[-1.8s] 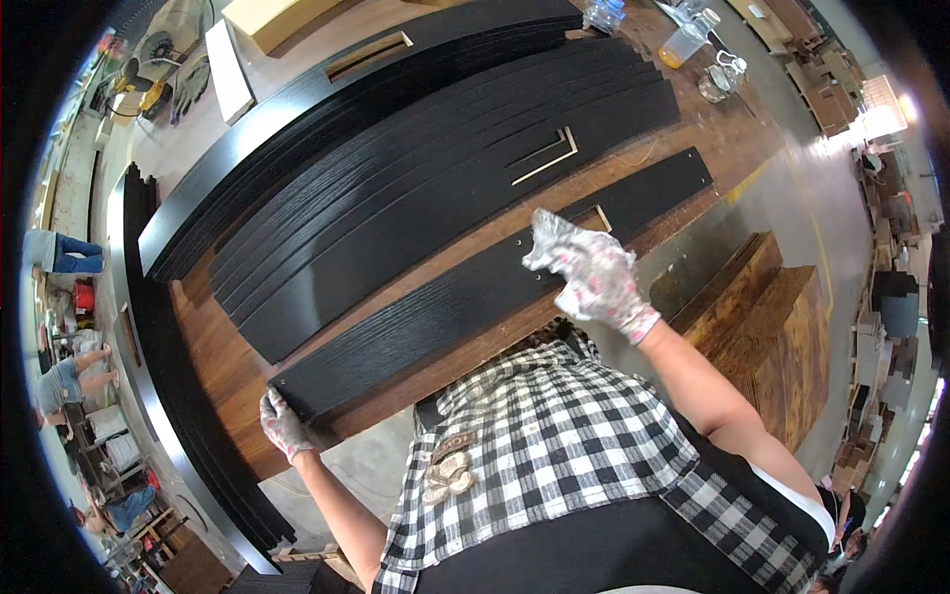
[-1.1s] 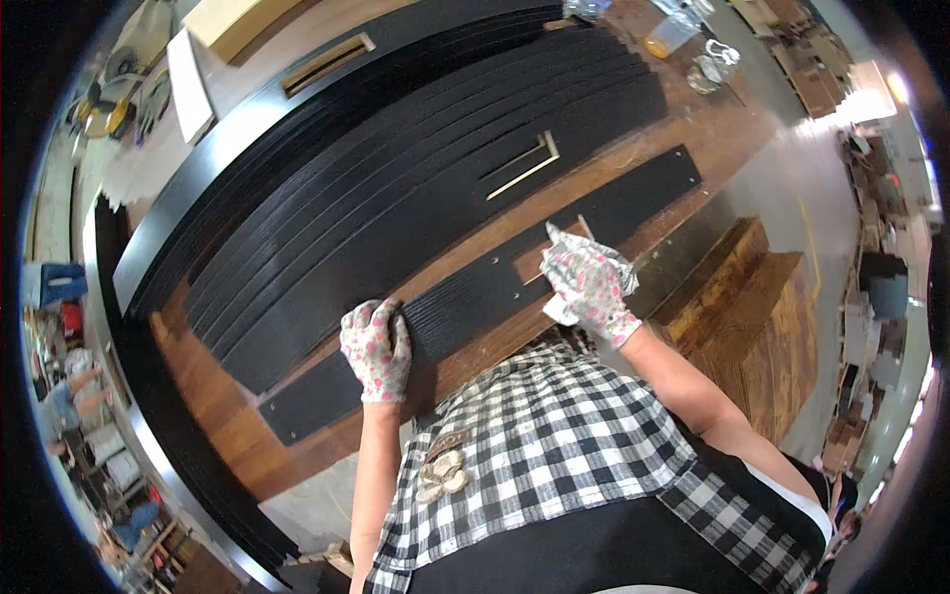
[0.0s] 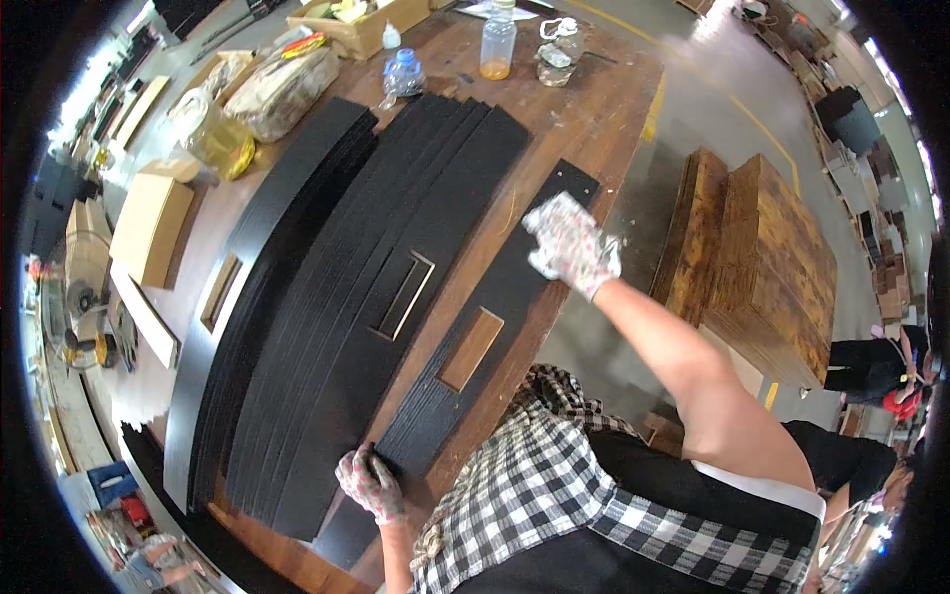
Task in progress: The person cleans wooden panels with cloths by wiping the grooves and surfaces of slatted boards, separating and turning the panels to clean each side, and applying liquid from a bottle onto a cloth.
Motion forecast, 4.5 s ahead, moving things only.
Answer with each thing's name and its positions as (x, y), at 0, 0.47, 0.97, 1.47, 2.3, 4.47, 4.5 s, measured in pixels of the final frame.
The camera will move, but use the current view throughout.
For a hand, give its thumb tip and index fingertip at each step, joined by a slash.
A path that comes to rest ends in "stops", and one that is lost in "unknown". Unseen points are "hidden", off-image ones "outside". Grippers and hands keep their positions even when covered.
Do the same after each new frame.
white cleaning cloth: (558, 235) (573, 205) (569, 187) (582, 187) (525, 297) (376, 484) (379, 481)
black slotted wooden panel: (445, 386) (438, 403) (432, 405) (439, 395) (442, 393) outside outside
left hand: (372, 457)/(367, 448) (366, 466)/(361, 457) (363, 468)/(360, 462) (367, 458)/(363, 450) (436, 465)/(391, 429) outside outside
right hand: (537, 255)/(537, 227) (552, 212)/(556, 196) (540, 191)/(548, 181) (556, 176)/(561, 160) (507, 291)/(504, 290) (321, 462)/(313, 460) (326, 458)/(318, 457)

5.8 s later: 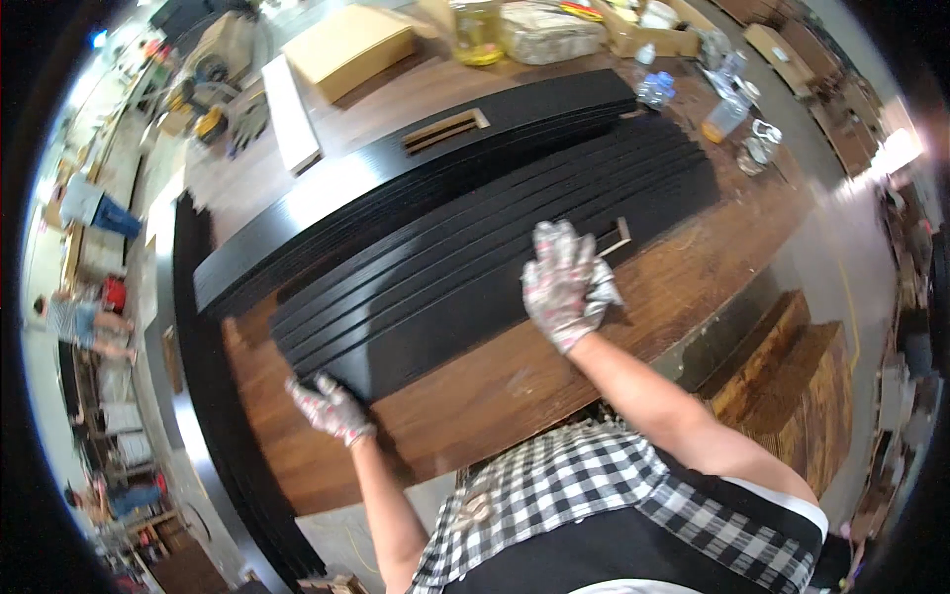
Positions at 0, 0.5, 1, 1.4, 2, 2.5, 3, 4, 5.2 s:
white cleaning cloth: (594, 285) (592, 236) (666, 190) (704, 218) (737, 250) (638, 263) (562, 308) (461, 395) (590, 389)
black slotted wooden panel: (520, 288) (510, 302) (488, 312) (517, 298) (532, 333) (521, 343) (521, 338) (560, 319) (517, 397)
left hand: (317, 376)/(287, 380) (279, 401)/(259, 401) (273, 410)/(254, 405) (289, 400)/(272, 403) (318, 456)/(300, 448) (309, 443)/(298, 439) (310, 430)/(305, 427) (362, 415)/(351, 401) (292, 506)/(295, 483)
right hand: (530, 267)/(543, 231) (564, 245)/(557, 218) (656, 176)/(655, 168) (694, 176)/(688, 166) (755, 214)/(751, 207) (614, 258)/(615, 250) (522, 323)/(512, 301) (457, 449)/(430, 450) (590, 307)/(553, 290)

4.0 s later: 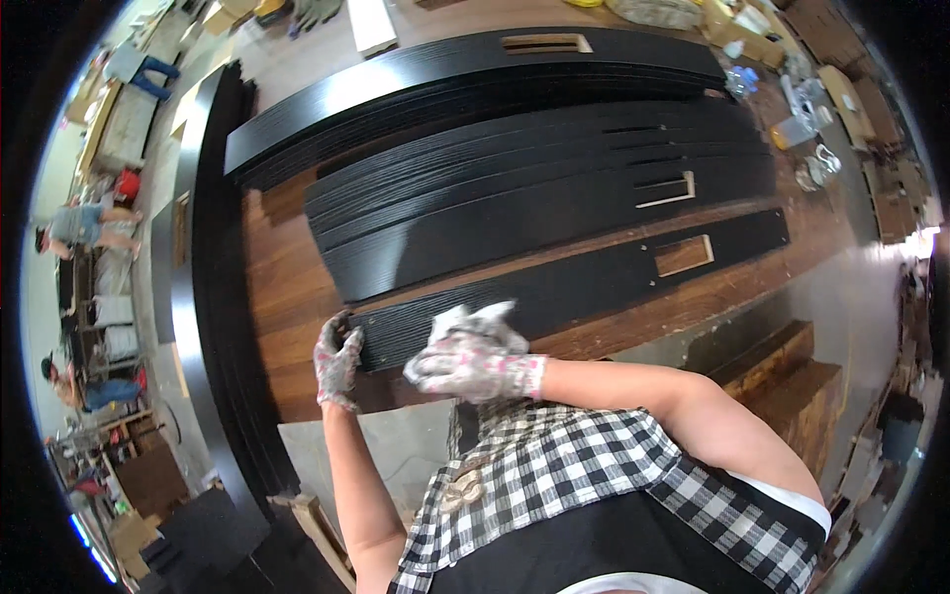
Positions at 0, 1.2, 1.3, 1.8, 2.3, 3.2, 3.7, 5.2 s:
white cleaning cloth: (472, 333) (621, 361) (590, 349) (249, 312) (254, 311) (639, 265) (669, 211) (644, 216)
black slotted wooden panel: (601, 278) (559, 332) (510, 338) (206, 284) (197, 282) (162, 301) stops
black slotted wooden panel: (586, 205) (586, 205) (586, 205) (586, 205) (586, 205) (580, 218) (573, 247) (584, 249)
left hand: (356, 331)/(348, 313) (255, 418)/(264, 392) (242, 486)/(244, 452) (265, 559)/(263, 550) (230, 515)/(231, 515) (337, 282)/(311, 272) (348, 311)/(316, 286) (350, 312)/(319, 287)
right hand: (451, 392)/(423, 386) (648, 269)/(613, 238) (618, 255)/(575, 232) (215, 257)/(222, 271) (217, 306)/(215, 303) (656, 215)/(644, 207) (649, 205)/(657, 184) (618, 213)/(620, 202)

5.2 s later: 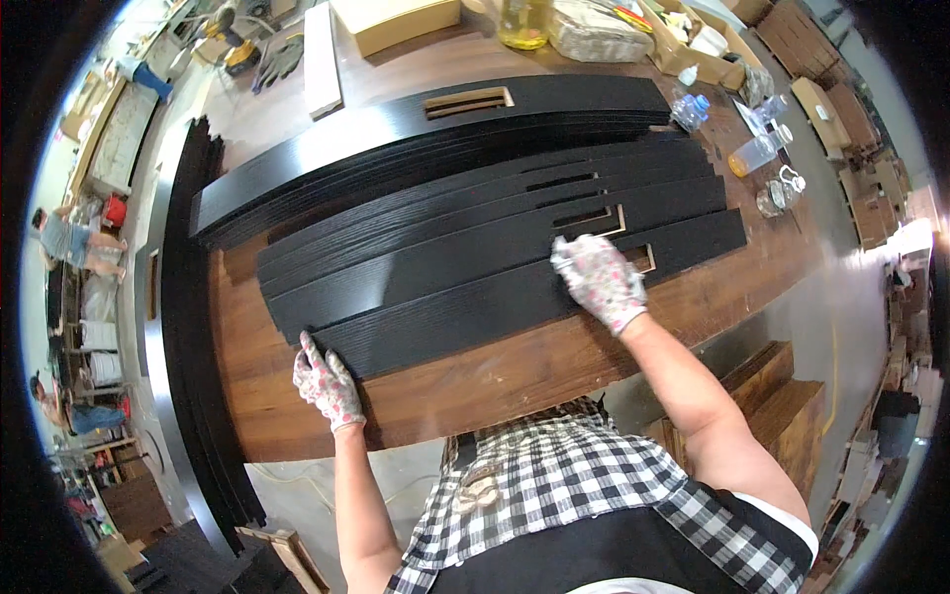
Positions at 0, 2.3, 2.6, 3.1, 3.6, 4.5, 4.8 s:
white cleaning cloth: (582, 263) (676, 277) (684, 264) (629, 305) (768, 112) (689, 202) (678, 261)
black slotted wooden panel: (531, 294) (594, 310) (581, 311) (560, 320) (579, 329) stops
clear bottle of orange liquid with white cap: (757, 151) (757, 151) (757, 151) (757, 151) (753, 151) (645, 243) (569, 305)
left hand: (328, 354)/(301, 333) (340, 360)/(345, 359) (320, 370)/(325, 370) (303, 370)/(307, 368) (322, 378)/(306, 362) (598, 293)/(599, 208) (542, 355)/(537, 283)
right hand: (557, 263)/(561, 252) (671, 265)/(678, 273) (681, 250)/(682, 248) (611, 311)/(615, 289) (772, 118)/(773, 111) (692, 205)/(690, 170) (679, 253)/(685, 240)

